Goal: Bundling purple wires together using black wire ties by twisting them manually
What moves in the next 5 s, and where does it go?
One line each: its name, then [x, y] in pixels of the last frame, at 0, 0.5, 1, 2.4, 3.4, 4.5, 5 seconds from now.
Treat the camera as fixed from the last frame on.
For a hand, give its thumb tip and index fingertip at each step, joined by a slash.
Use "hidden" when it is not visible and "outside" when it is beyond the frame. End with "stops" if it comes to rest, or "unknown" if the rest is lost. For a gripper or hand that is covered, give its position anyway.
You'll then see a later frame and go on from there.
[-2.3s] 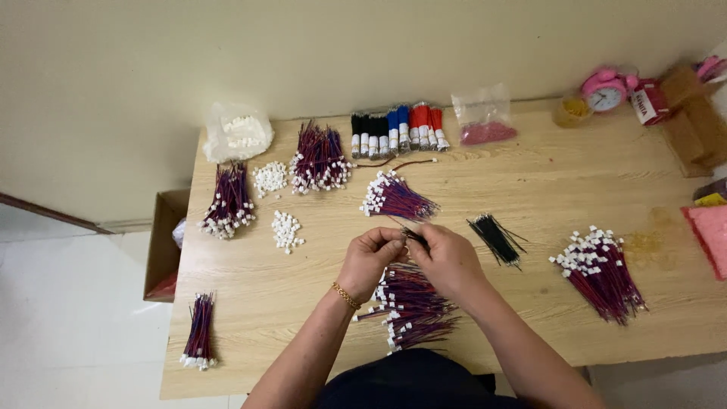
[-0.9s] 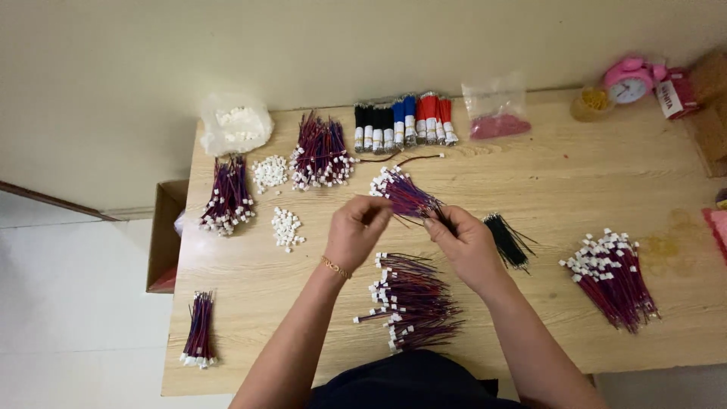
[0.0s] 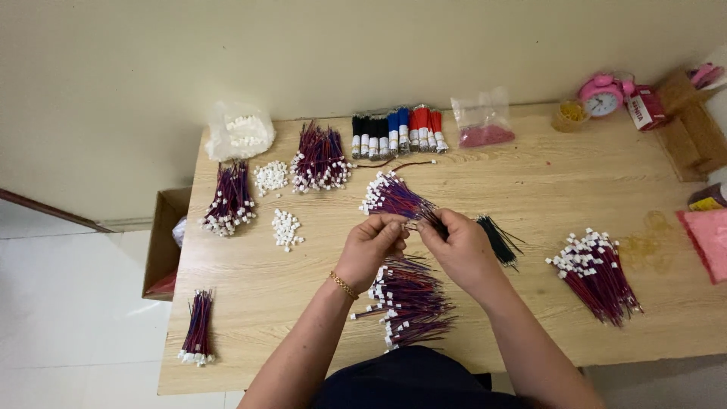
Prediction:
purple and red wire with white connector: hidden hidden hidden [384, 217] [407, 230] stops
left hand: [397, 224]/[405, 221] [399, 222]/[408, 222] [400, 221]/[410, 222] [371, 220]/[369, 216] [406, 230]/[408, 227] [402, 226]/[407, 221] [400, 226]/[406, 218]
right hand: [420, 229]/[421, 230] [417, 231]/[421, 226] [418, 229]/[424, 225] [432, 217]/[432, 222] [418, 229]/[416, 229] stops

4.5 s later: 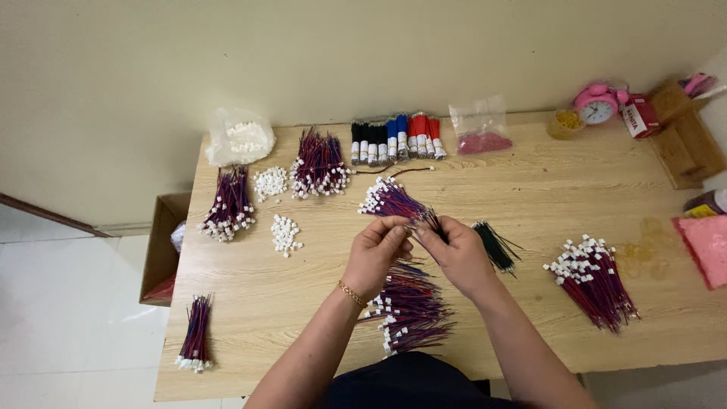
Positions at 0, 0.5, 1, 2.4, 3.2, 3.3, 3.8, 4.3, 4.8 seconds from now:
small bunch of black wires: [436, 226] [436, 230] [433, 230] [438, 217] [447, 221] [444, 223] [439, 224] [425, 236] [427, 236]
purple and red wire with white connector: hidden hidden hidden [392, 220] [394, 221] [393, 220] [388, 221] [400, 232] [402, 235]
left hand: [402, 229]/[407, 224] [400, 229]/[406, 221] [401, 230]/[406, 224] [370, 213]/[375, 212] [373, 219]/[376, 217] [372, 216]/[374, 213] [375, 207]/[373, 198] [400, 232]/[397, 228] [392, 231]/[402, 229]
right hand: [420, 229]/[418, 231] [422, 231]/[423, 236] [413, 234]/[421, 234] [430, 216]/[428, 223] [438, 225]/[438, 225] [436, 225]/[434, 226] [425, 225]/[424, 224] [409, 242]/[409, 234] [413, 238]/[418, 231]

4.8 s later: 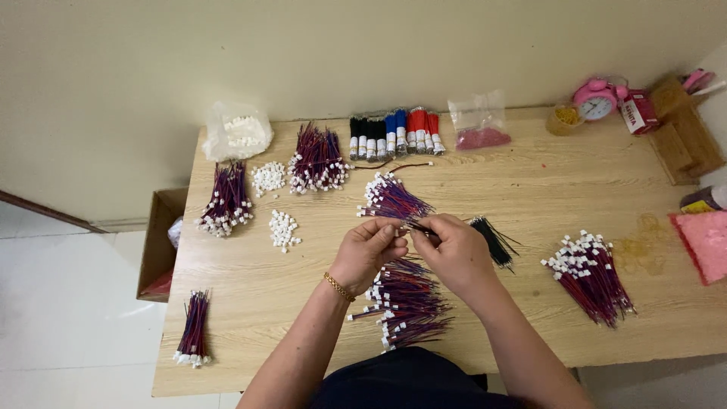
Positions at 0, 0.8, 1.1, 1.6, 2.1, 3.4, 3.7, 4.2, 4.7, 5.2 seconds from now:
small bunch of black wires: [426, 232] [423, 236] [424, 235] [423, 233] [423, 234] [432, 216] [438, 212] [433, 214] [429, 225] [431, 226]
purple and red wire with white connector: hidden hidden hidden hidden hidden [385, 208] [384, 208] [397, 193] [408, 216] [406, 225]
left hand: [391, 227]/[401, 225] [395, 231]/[400, 221] [396, 232]/[400, 221] [397, 231]/[398, 218] [400, 234]/[399, 224] [388, 250]/[386, 244] [361, 213]/[360, 204] [369, 200]/[372, 191] [403, 220]/[403, 217] [397, 226]/[401, 220]
right hand: [412, 234]/[417, 227] [413, 240]/[418, 239] [413, 238]/[421, 239] [411, 237]/[420, 228] [411, 240]/[417, 236] [422, 219]/[419, 227] [436, 213]/[433, 221] [423, 217]/[421, 216] [415, 226]/[413, 224] [415, 226]/[419, 222]

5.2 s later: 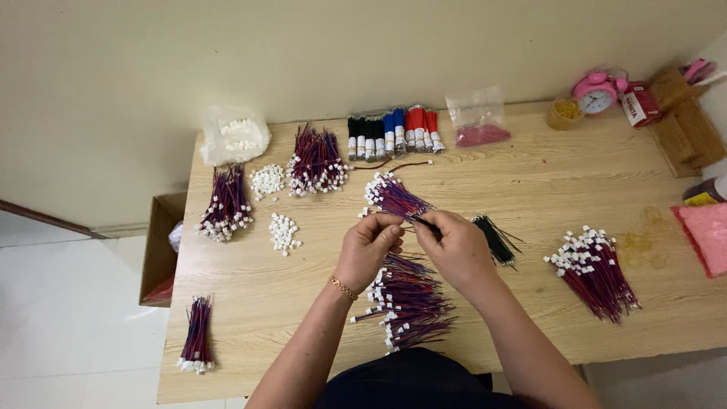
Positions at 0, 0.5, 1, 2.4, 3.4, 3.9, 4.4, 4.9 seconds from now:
small bunch of black wires: [431, 227] [429, 229] [427, 227] [441, 212] [431, 224] [435, 228] [431, 228] [427, 228]
purple and red wire with white connector: hidden hidden hidden [393, 219] [405, 222] [409, 228] [409, 227] [406, 251]
left hand: [397, 227]/[401, 221] [394, 228]/[399, 222] [396, 228]/[401, 222] [376, 222]/[375, 213] [401, 222]/[404, 218] [399, 226]/[406, 223] [402, 226]/[408, 222] [394, 247]/[395, 243]
right hand: [415, 228]/[419, 223] [415, 229]/[418, 222] [414, 229]/[420, 223] [435, 214]/[435, 222] [418, 228]/[417, 225] [418, 234]/[419, 230] [412, 234]/[420, 233] [421, 229]/[420, 237]

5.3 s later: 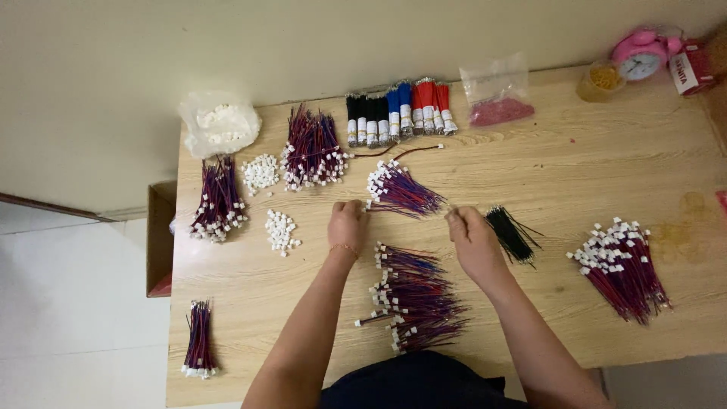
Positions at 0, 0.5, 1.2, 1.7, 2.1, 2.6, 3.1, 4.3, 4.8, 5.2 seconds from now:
small bunch of black wires: [457, 214] [445, 221] [446, 250] [445, 250] [434, 242] [427, 234] [421, 233] [436, 236] [441, 245] [436, 249]
purple and red wire with white connector: [391, 211] [387, 206] [411, 241] [413, 244] [414, 240] [409, 236] [408, 250] hidden hidden hidden
purple and red wire with white connector: hidden hidden hidden hidden hidden [393, 212] [393, 212] [403, 227] [409, 239] [409, 241]
left hand: [367, 218]/[360, 206] [357, 210]/[355, 203] [399, 241]/[402, 231] [403, 243]/[407, 232] [409, 239]/[412, 231] [406, 235]/[409, 228] [406, 247]/[406, 241] [393, 223]/[394, 219] [397, 231]/[402, 233] [399, 232]/[405, 235]
right hand: [451, 217]/[447, 223] [430, 225]/[429, 223] [426, 250]/[429, 247] [423, 254]/[429, 251] [420, 248]/[428, 244] [414, 238]/[421, 237] [418, 238]/[420, 247] [421, 238]/[419, 232] [423, 248]/[421, 245] [421, 249]/[424, 247]

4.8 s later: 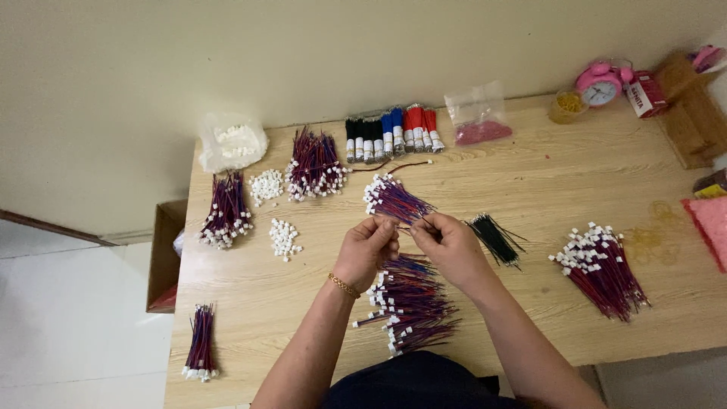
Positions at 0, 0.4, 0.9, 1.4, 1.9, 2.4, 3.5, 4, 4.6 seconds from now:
small bunch of black wires: [432, 231] [427, 232] [425, 232] [420, 231] [413, 237] [425, 223] [420, 236] stops
purple and red wire with white connector: [403, 228] [403, 229] [403, 230] [403, 235] [402, 248] hidden hidden hidden hidden
purple and red wire with white connector: hidden hidden hidden [391, 218] [391, 218] [388, 221] [397, 234] stops
left hand: [393, 222]/[398, 225] [395, 223]/[400, 227] [396, 222]/[402, 226] [398, 228]/[403, 232] [395, 248]/[395, 250] [371, 215]/[366, 212] [388, 235]/[392, 227] stops
right hand: [416, 233]/[414, 231] [414, 233]/[416, 232] [411, 234]/[416, 232] [408, 232]/[414, 231] [406, 243]/[408, 245] [421, 224]/[422, 224] [407, 236]/[410, 234] stops

